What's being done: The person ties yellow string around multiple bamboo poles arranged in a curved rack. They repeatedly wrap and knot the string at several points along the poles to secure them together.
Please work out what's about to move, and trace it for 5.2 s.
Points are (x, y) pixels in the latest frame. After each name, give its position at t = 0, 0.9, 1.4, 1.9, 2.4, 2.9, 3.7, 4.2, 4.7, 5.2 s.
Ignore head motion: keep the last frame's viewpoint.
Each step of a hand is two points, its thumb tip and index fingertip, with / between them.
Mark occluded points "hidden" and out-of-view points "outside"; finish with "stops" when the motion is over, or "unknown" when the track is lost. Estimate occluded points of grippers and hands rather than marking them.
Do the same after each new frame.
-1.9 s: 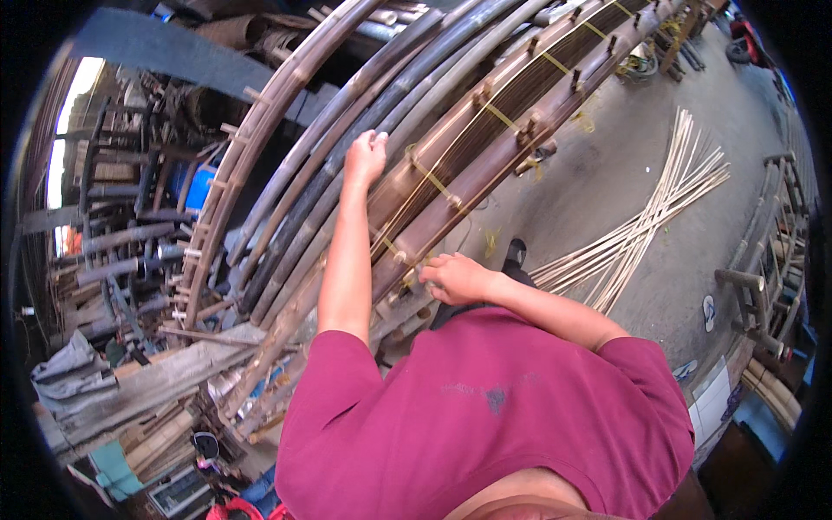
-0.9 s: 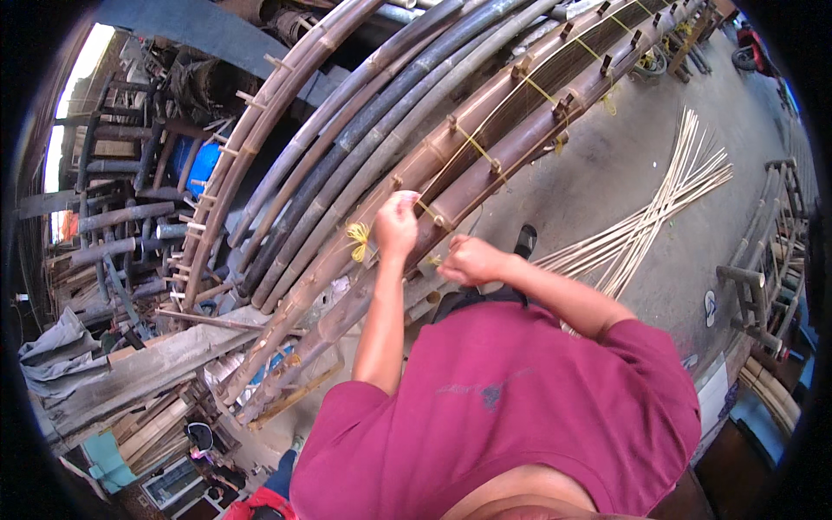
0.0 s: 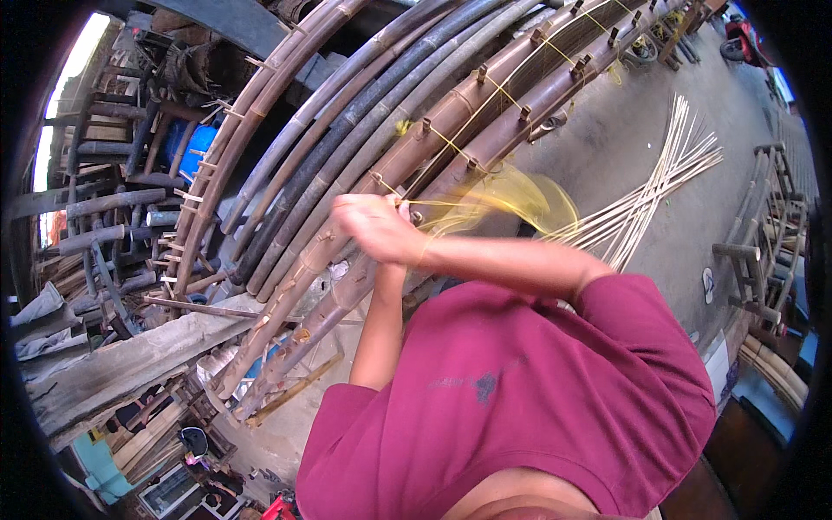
long thin bamboo strip: hidden hidden hidden hidden (643, 213) (708, 147) outside hidden hidden hidden
yellow string with bundled ends: (501, 201) (396, 211) hidden hidden hidden hidden hidden hidden hidden hidden
left hand: (402, 204)/(393, 198) (346, 142)/(344, 142) (511, 109)/(507, 99) (594, 245)/(586, 231) (609, 236)/(601, 224) (636, 162)/(631, 157) (557, 39)/(547, 51) outside outside outside
right hand: (348, 218)/(348, 224) (425, 283)/(436, 277) (543, 229)/(543, 225) (597, 231)/(593, 234) (624, 226)/(626, 229) (687, 156)/(681, 156) (609, 40)/(597, 42) (693, 50)/(688, 54) (710, 34)/(706, 35) (704, 14)/(701, 15)

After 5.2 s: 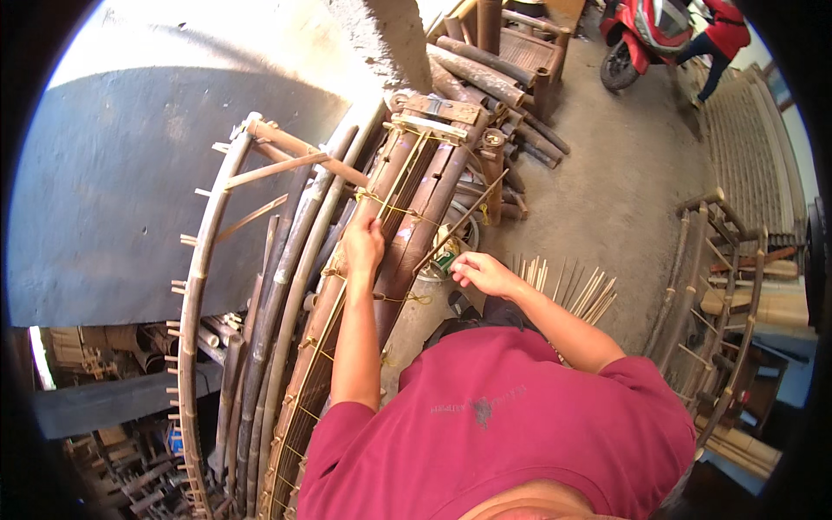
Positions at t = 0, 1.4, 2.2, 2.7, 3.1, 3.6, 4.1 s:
long thin bamboo strip: (373, 227) (386, 178) stops
yellow string with bundled ends: (419, 134) (419, 134) (338, 180) (462, 161) (429, 127) (433, 136) (433, 136)
yellow string with bundled ends: hidden hidden (359, 285) (359, 285) (359, 285) (359, 285) (344, 269)
left hand: (376, 221)/(375, 221) (346, 189)/(342, 192) (424, 153)/(416, 156) (422, 149)/(421, 154) (368, 122)/(366, 127) (336, 280)/(334, 277) (350, 279)/(354, 279)
right hand: (458, 267)/(453, 271) (450, 248)/(440, 244) (346, 175)/(321, 182) (452, 165)/(466, 166) (490, 157)/(485, 164) (416, 291)/(407, 306) (298, 262)/(315, 266)

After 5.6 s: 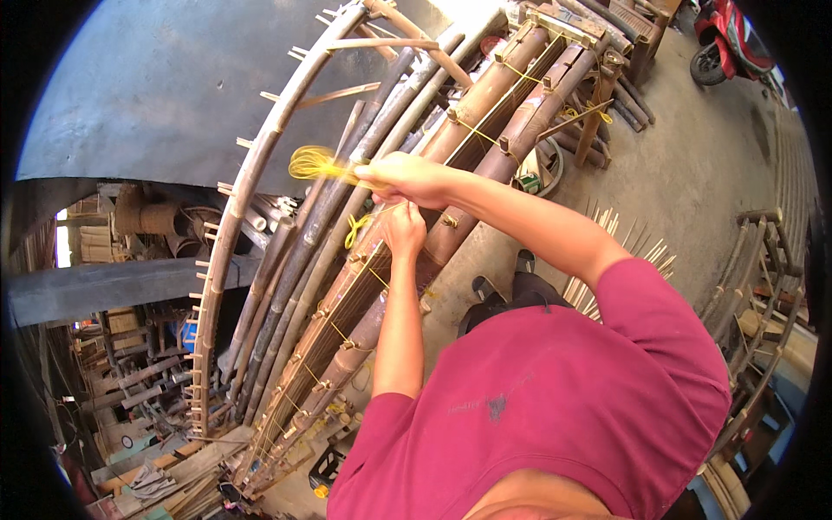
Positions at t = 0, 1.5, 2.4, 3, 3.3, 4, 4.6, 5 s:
yellow string with bundled ends: (320, 165) (436, 194) (436, 194) (436, 194) (436, 194) (436, 194) hidden hidden
yellow string with bundled ends: (377, 276) (352, 339) (362, 353) (428, 197) (428, 197) (428, 197) (428, 197) hidden
yellow string with bundled ends: hidden hidden (294, 378) (357, 321) (357, 303) (236, 296) (390, 246) (390, 246)
yellow string with bundled ends: hidden hidden hidden (324, 348) (324, 348) (324, 348) (348, 333) (337, 321)
left hand: (416, 197)/(412, 196) (365, 262)/(366, 256) (339, 316)/(332, 304) (332, 309)/(336, 306) (297, 266)/(301, 262) (308, 350)/(303, 344) (302, 353)/(307, 350) (292, 304)/(292, 297)
right hand: (378, 196)/(385, 207) (365, 325)/(383, 322) (346, 334)/(341, 342) (367, 379)/(381, 373) (374, 373)/(378, 367) (260, 386)/(267, 390) (334, 410)/(349, 406) (338, 417)/(334, 399)

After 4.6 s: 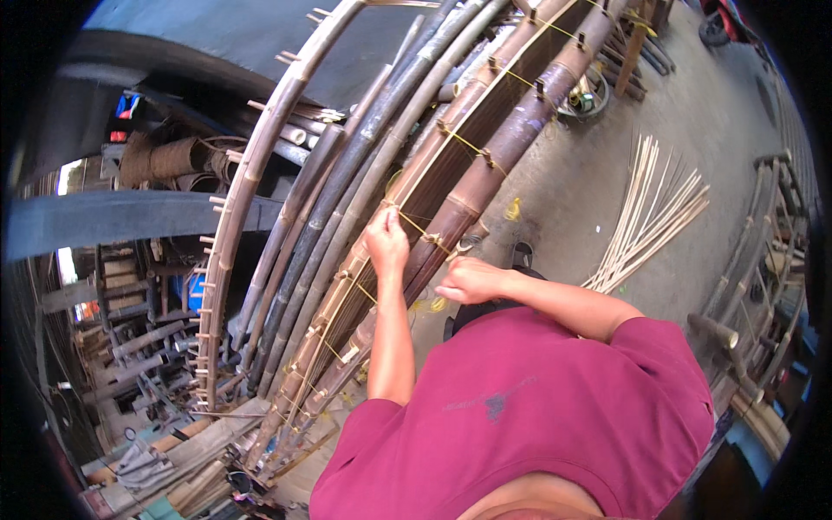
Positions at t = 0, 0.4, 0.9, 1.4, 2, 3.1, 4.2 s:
yellow string with bundled ends: (421, 231) (408, 214) (332, 283) (416, 211) (416, 211) hidden hidden
yellow string with bundled ends: (361, 289) (361, 289) (361, 289) (314, 399) (368, 302) (332, 334) hidden
yellow string with bundled ends: hidden hidden hidden hidden hidden (309, 382) (333, 345)
left hand: (393, 211)/(398, 210) (366, 170)/(364, 167) (367, 271)/(358, 271) (353, 276)/(355, 273) (338, 224)/(338, 223) (328, 327)/(330, 320) (324, 366)/(316, 361)
right hand: (441, 294)/(458, 290) (434, 319)/(424, 296) (339, 305)/(340, 305) (352, 354)/(376, 349) (418, 347)/(425, 340) (306, 401)/(317, 389) (327, 381)/(319, 380)

